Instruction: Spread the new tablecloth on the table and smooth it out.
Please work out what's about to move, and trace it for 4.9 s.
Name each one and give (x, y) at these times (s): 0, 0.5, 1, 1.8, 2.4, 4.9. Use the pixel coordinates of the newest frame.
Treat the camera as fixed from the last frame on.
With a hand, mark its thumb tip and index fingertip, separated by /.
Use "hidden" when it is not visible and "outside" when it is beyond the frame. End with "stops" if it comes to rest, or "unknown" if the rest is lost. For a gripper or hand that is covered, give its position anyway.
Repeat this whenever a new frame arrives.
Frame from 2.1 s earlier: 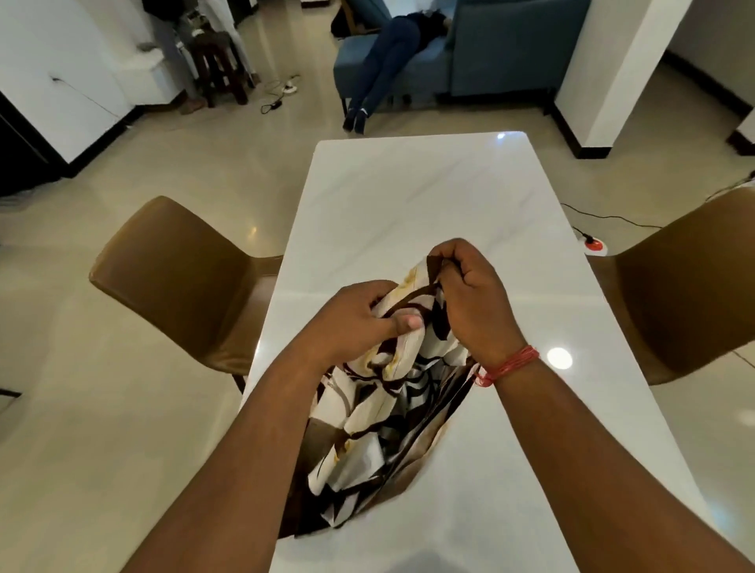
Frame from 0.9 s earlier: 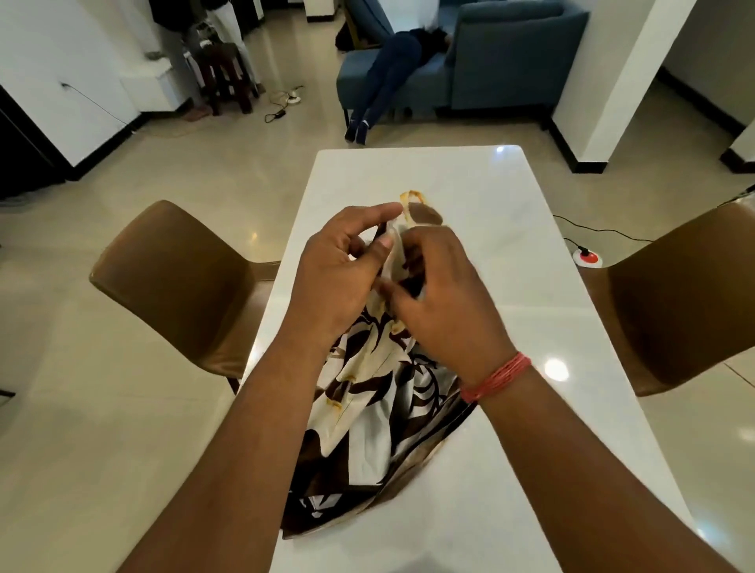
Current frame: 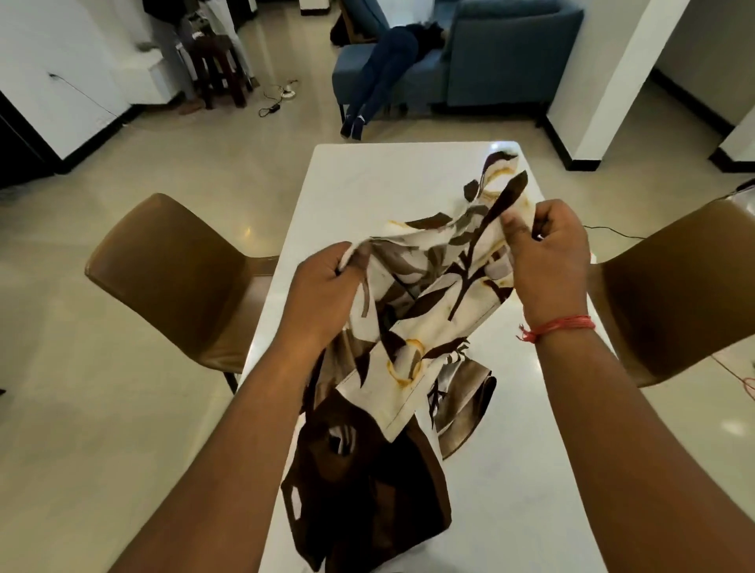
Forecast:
brown and white leaf-patterned tablecloth: (395, 354) (406, 364) (402, 368) (393, 355) (400, 395) hidden
left hand: (362, 242)/(364, 269) (401, 239)/(379, 205) (289, 249)/(306, 240) (201, 248)/(206, 240) (387, 268)/(415, 262) unknown
right hand: (507, 209)/(517, 227) (495, 182)/(482, 217) (519, 241)/(511, 227) (562, 274)/(557, 269) (417, 246)/(402, 238) unknown

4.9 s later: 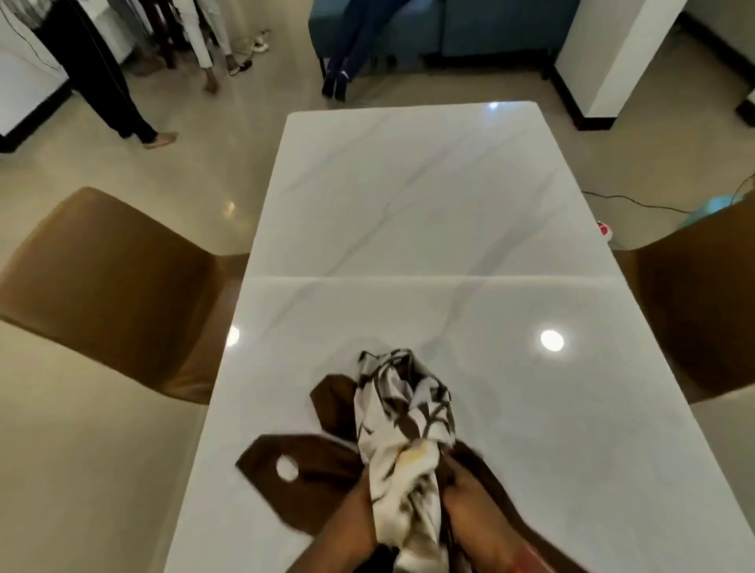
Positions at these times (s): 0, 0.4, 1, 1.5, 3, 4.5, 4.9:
brown and white leaf-patterned tablecloth: hidden (454, 97) (380, 249) (350, 446) (317, 536) (442, 523) (451, 502)

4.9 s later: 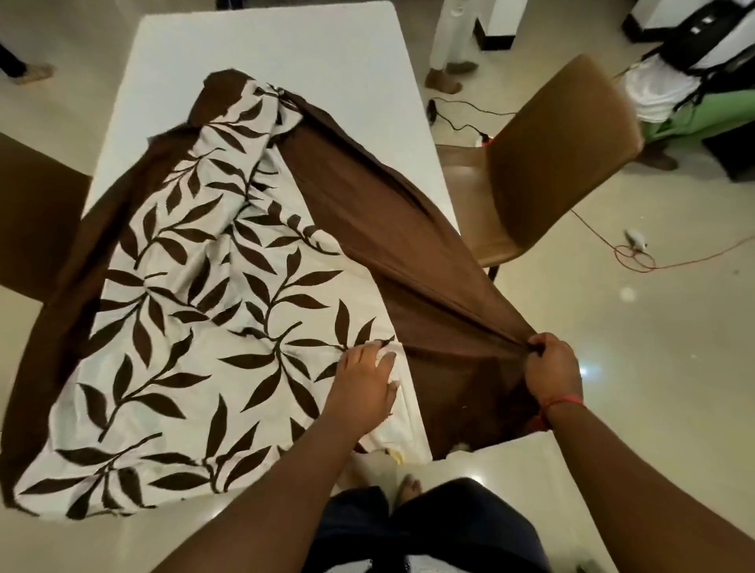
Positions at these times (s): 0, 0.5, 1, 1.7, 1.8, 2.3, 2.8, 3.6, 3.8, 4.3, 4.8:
brown and white leaf-patterned tablecloth: (254, 301) (294, 302) (285, 292) (160, 304) (166, 291) (117, 300) (103, 335) (178, 324) (184, 325) (354, 281) (354, 281)
left hand: (395, 381)/(389, 357) (406, 392)/(399, 369) (237, 475)/(217, 470) outside/(17, 472) (13, 442)/(52, 445) outside outside (3, 460)/(10, 477) outside outside outside
right hand: (539, 357)/(530, 343) (522, 348)/(515, 330) (356, 364)/(342, 352) (98, 422)/(94, 411) (76, 409)/(72, 400) (71, 396)/(77, 377) (79, 417)/(96, 388) (106, 420)/(104, 393) (114, 413)/(112, 388) outside outside

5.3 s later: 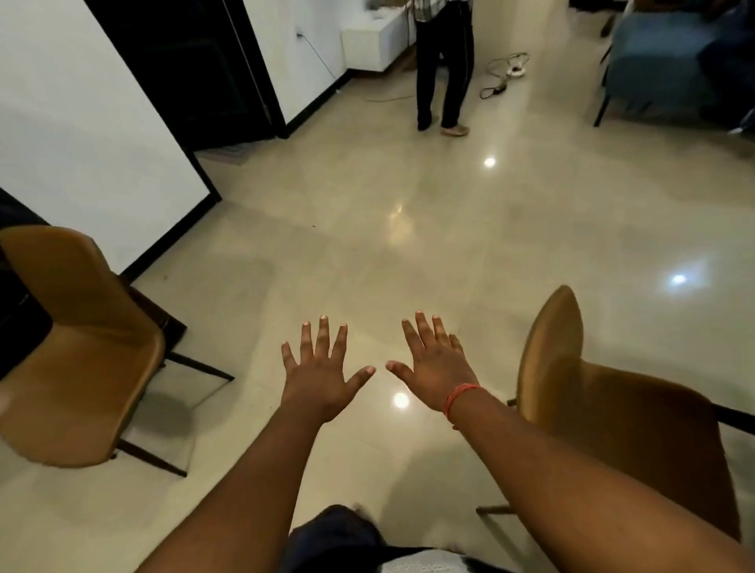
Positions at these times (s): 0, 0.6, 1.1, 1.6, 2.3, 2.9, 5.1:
left hand: (369, 365)/(340, 323) (410, 191)/(405, 166) (535, 127)/(536, 106) (651, 92)/(663, 75) outside outside outside
right hand: (389, 360)/(408, 318) (423, 191)/(452, 180) (547, 129)/(579, 125) (666, 95)/(701, 102) outside outside unknown

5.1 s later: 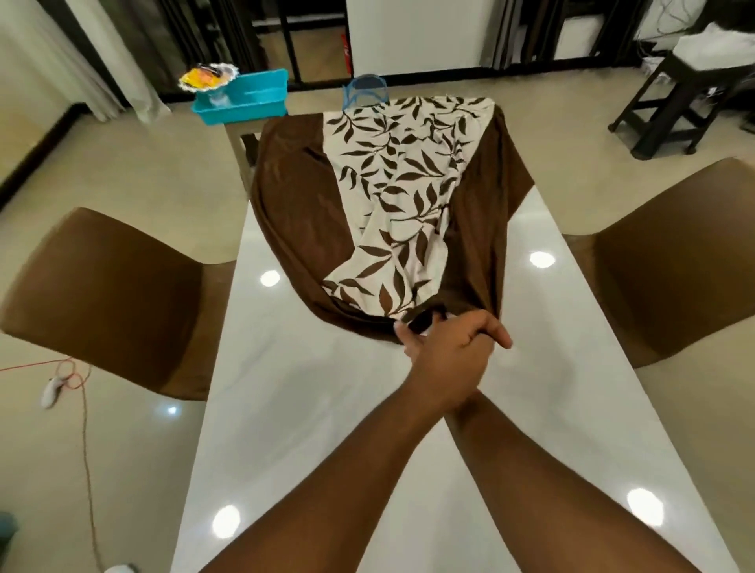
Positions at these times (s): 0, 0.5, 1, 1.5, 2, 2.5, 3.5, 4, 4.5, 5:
brown and white leaf-patterned tablecloth: (389, 207) (430, 222) (441, 256) (429, 284) (345, 331) (238, 375) (204, 445) (291, 406) (421, 426) (492, 461)
left hand: (477, 333)/(514, 343) (415, 342)/(401, 330) (382, 331)/(383, 338) (225, 462)/(232, 460) (169, 496)/(186, 504) (68, 532)/(95, 534) (108, 557)/outside outside/(190, 551) outside/(449, 559) (510, 570)/(492, 548)

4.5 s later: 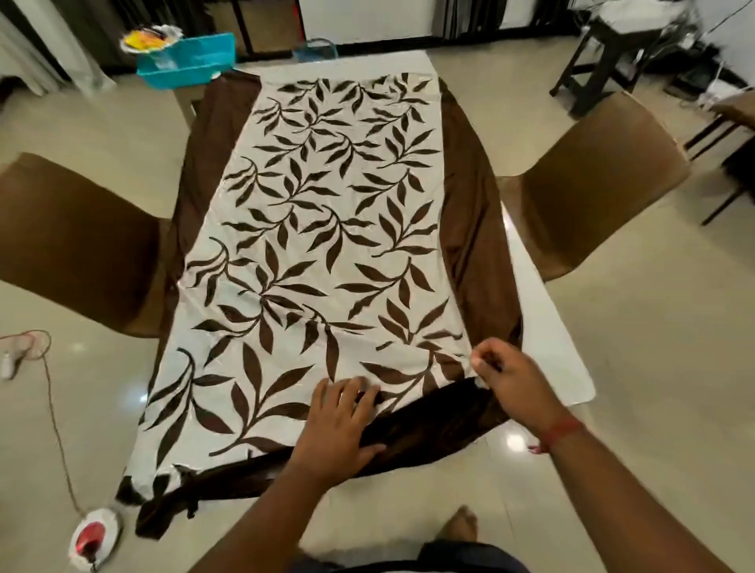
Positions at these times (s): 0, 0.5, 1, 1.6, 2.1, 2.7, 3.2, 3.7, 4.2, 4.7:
brown and white leaf-patterned tablecloth: (330, 260) (361, 255) (323, 273) (296, 296) (328, 314) (360, 277) (366, 248) (430, 238) (422, 235) (389, 244)
left hand: (382, 444)/(372, 390) (402, 357)/(396, 358) (265, 427)/(269, 431) (244, 489)/(246, 485) (192, 553)/(174, 565) (410, 456)/(401, 419) (502, 389)/(492, 357) (561, 339)/(545, 312) (501, 358)/(472, 332) (415, 406)/(386, 378)
right hand: (473, 361)/(472, 365) (485, 387)/(484, 386) (335, 442)/(335, 433) (503, 524)/(499, 523) (515, 532)/(527, 519) (508, 386)/(520, 378) (629, 337)/(623, 330) (697, 236)/(680, 225) (600, 299)/(597, 287) (475, 382)/(457, 347)

